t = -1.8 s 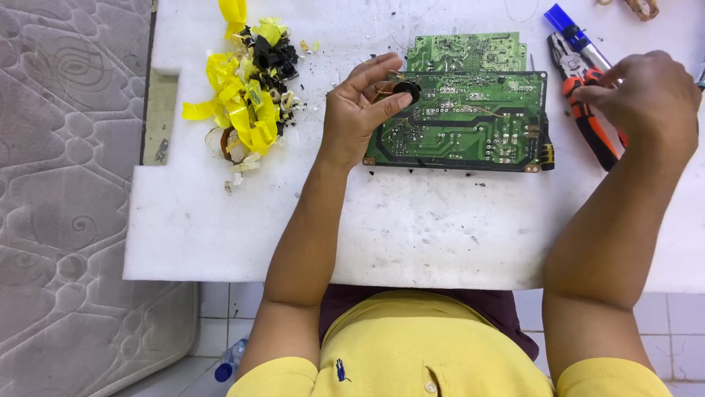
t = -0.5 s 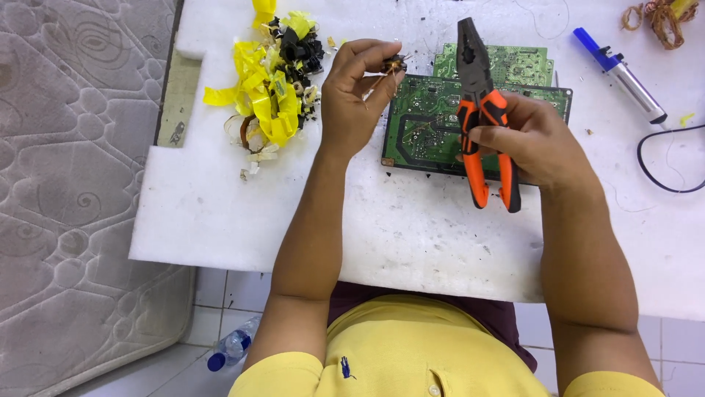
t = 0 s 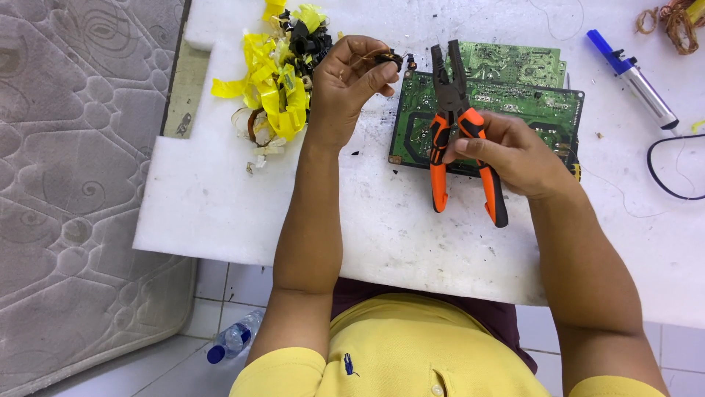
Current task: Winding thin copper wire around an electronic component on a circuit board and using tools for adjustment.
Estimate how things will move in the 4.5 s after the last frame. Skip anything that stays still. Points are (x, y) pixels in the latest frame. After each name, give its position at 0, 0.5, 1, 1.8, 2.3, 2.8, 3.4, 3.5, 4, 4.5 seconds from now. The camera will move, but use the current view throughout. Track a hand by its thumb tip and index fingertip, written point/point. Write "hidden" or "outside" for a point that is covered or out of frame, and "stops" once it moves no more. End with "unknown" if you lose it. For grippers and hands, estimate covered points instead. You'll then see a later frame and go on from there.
small black coil component with copper wire: (390, 60) (374, 74) (380, 78) (375, 98) (389, 80) (374, 66) (347, 48) (364, 53) (434, 84) (452, 101)
orange and black pliers: (457, 121) (427, 155) (424, 158) (429, 170) (432, 160) (424, 165) (583, 97) (627, 76) (602, 90) (615, 93)
left hand: (392, 70)/(383, 52) (376, 79)/(386, 67) (383, 84)/(394, 71) (383, 109)/(389, 100) (399, 81)/(396, 85) (369, 49)/(371, 65) (336, 33)/(346, 35) (356, 42)/(362, 36) (428, 95)/(434, 73) (445, 108)/(453, 86)
right hand: (459, 144)/(448, 141) (430, 172)/(424, 176) (426, 175)/(430, 178) (418, 186)/(424, 201) (419, 173)/(425, 186) (414, 181)/(409, 184) (556, 120)/(549, 108) (595, 86)/(612, 52) (586, 103)/(613, 99) (466, 117)/(466, 117)

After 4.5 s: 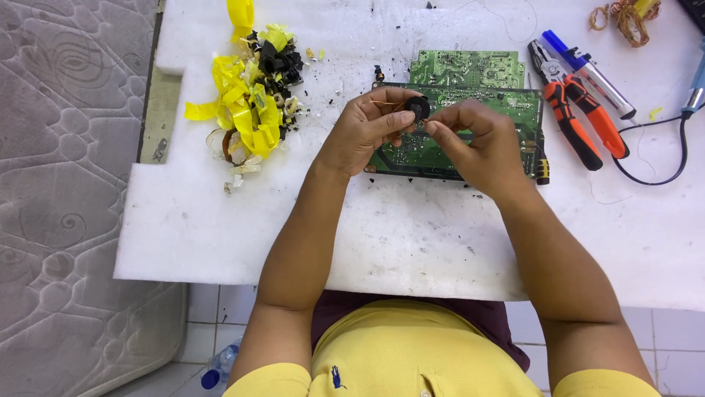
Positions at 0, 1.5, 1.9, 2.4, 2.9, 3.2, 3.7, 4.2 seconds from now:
left hand: (411, 115)/(416, 93) (403, 104)/(414, 104) (402, 101)/(414, 96) (405, 101)/(423, 106) (409, 115)/(429, 106) (402, 108)/(421, 102) (404, 100)/(420, 105) (416, 114)/(419, 115)
right hand: (431, 122)/(431, 123) (428, 128)/(427, 132) (432, 123)/(431, 124) (436, 120)/(433, 121) (425, 137)/(419, 146) (434, 141)/(425, 141) (440, 128)/(434, 126) (436, 132)/(437, 132)

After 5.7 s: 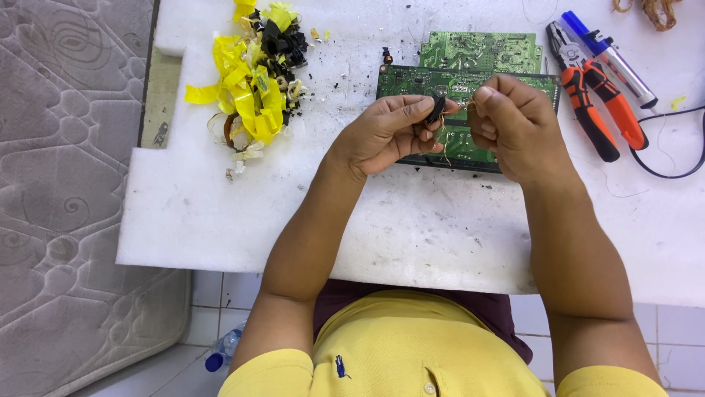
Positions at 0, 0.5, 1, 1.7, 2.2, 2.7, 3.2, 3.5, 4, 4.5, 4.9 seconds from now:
small black coil component with copper wire: (436, 108) (430, 104) (439, 110) (439, 109) (442, 107) (431, 93) (417, 79) (411, 80) (409, 76) (414, 84) (417, 88)
black and yellow screwdriver: (558, 155) (558, 155) (558, 155) (558, 155) (558, 155) (558, 155) (558, 155) (558, 155) (576, 144) (564, 64) (530, 114)
left hand: (429, 101)/(450, 106) (423, 99)/(447, 96) (430, 106)/(450, 109) (430, 108)/(451, 105) (438, 109)/(454, 83) (427, 97)/(442, 78) (413, 91)/(426, 63) (407, 89)/(419, 62) (406, 87)/(420, 59) (411, 87)/(425, 63) (413, 90)/(428, 66)
right hand: (481, 93)/(483, 116) (481, 92)/(465, 98) (451, 103)/(455, 110) (449, 114)/(451, 108) (453, 108)/(453, 114) (639, 52)/(641, 45) (690, 84)/(693, 85) (567, 119)/(562, 127) (569, 126)/(578, 119) (555, 61)/(544, 62) (554, 77)/(543, 45)

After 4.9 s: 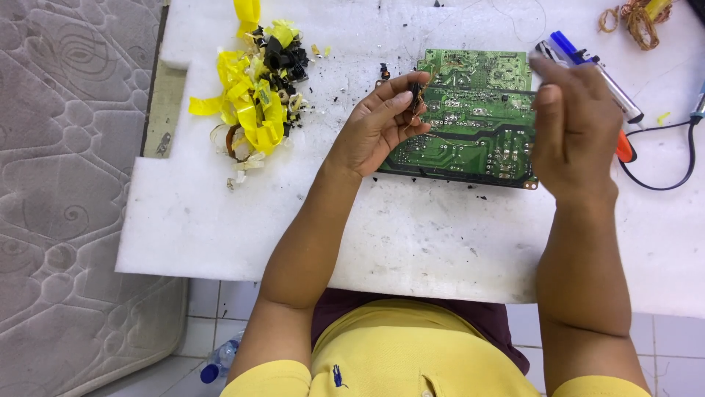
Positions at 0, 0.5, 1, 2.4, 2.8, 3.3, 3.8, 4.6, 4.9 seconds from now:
small black coil component with copper wire: (414, 98) (419, 101) (418, 100) (420, 109) (420, 106) (431, 98) (427, 122) (424, 134) (428, 139)
black and yellow screwdriver: (520, 124) (483, 180) (477, 181) (476, 180) (470, 174) (478, 168) (484, 164) (564, 129) (564, 146)
left hand: (410, 100)/(424, 78) (413, 104)/(431, 81) (413, 104)/(431, 80) (432, 113)/(433, 92) (428, 110)/(431, 89) (419, 101)/(421, 94) (424, 107)/(429, 101) (416, 120)/(432, 113) (422, 125)/(440, 120)
right hand: (542, 89)/(533, 59) (455, 137)/(440, 96) (447, 138)/(428, 96) (451, 130)/(435, 102) (451, 124)/(440, 94) (459, 116)/(449, 85) (469, 120)/(455, 92) (550, 80)/(543, 74) (554, 81)/(550, 71)

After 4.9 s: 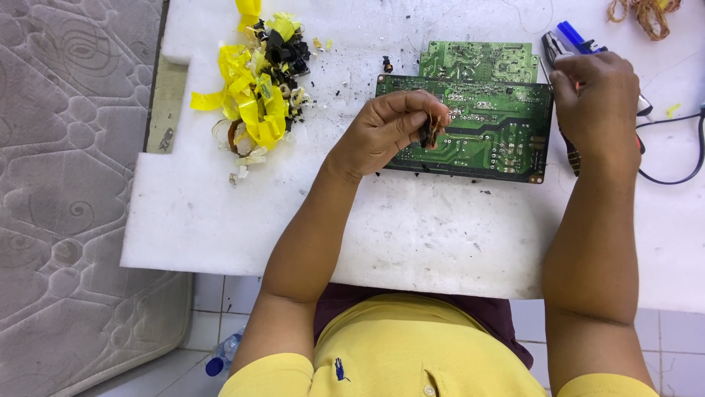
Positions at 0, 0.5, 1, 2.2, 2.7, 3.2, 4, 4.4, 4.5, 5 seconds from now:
small black coil component with copper wire: (428, 131) (434, 149) (437, 149) (402, 74) (427, 135) (410, 78) (407, 87) (428, 95) (434, 100) (424, 116)
left hand: (423, 117)/(440, 112) (439, 135)/(459, 125) (442, 155)/(456, 137) (400, 83)/(406, 75) (423, 135)/(437, 107) (404, 86)/(404, 74) (400, 88)/(404, 70) (423, 101)/(422, 83) (427, 104)/(425, 85) (425, 121)/(428, 103)
right hand: (558, 71)/(554, 62) (455, 142)/(443, 117) (453, 130)/(444, 124) (447, 129)/(433, 122) (512, 88)/(496, 83) (462, 123)/(446, 123) (503, 96)/(498, 84) (448, 119)/(452, 97) (445, 113)/(448, 92) (438, 123)/(436, 116)

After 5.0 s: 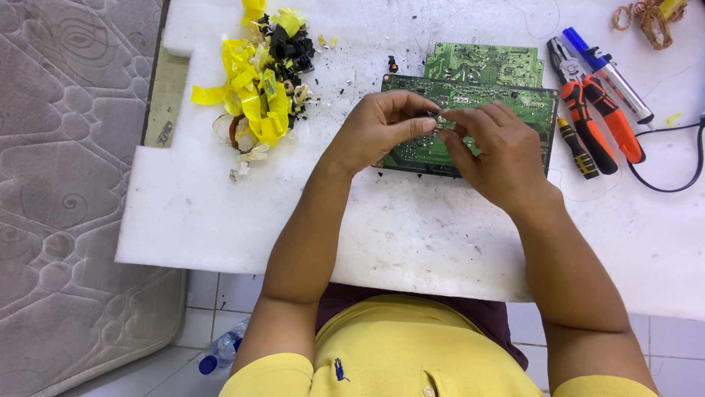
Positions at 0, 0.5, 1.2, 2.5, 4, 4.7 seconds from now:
small black coil component with copper wire: (433, 118) (421, 93) (398, 77) (388, 78) (437, 120) (440, 98)
left hand: (434, 123)/(437, 105) (418, 89)/(423, 83) (390, 77)/(387, 68) (383, 84)/(395, 61) (438, 136)/(451, 103) (440, 113)/(446, 83)
right hand: (446, 125)/(445, 118) (445, 130)/(443, 133) (445, 135)/(438, 137) (511, 113)/(505, 110) (449, 139)/(450, 138) (453, 126)/(462, 131)

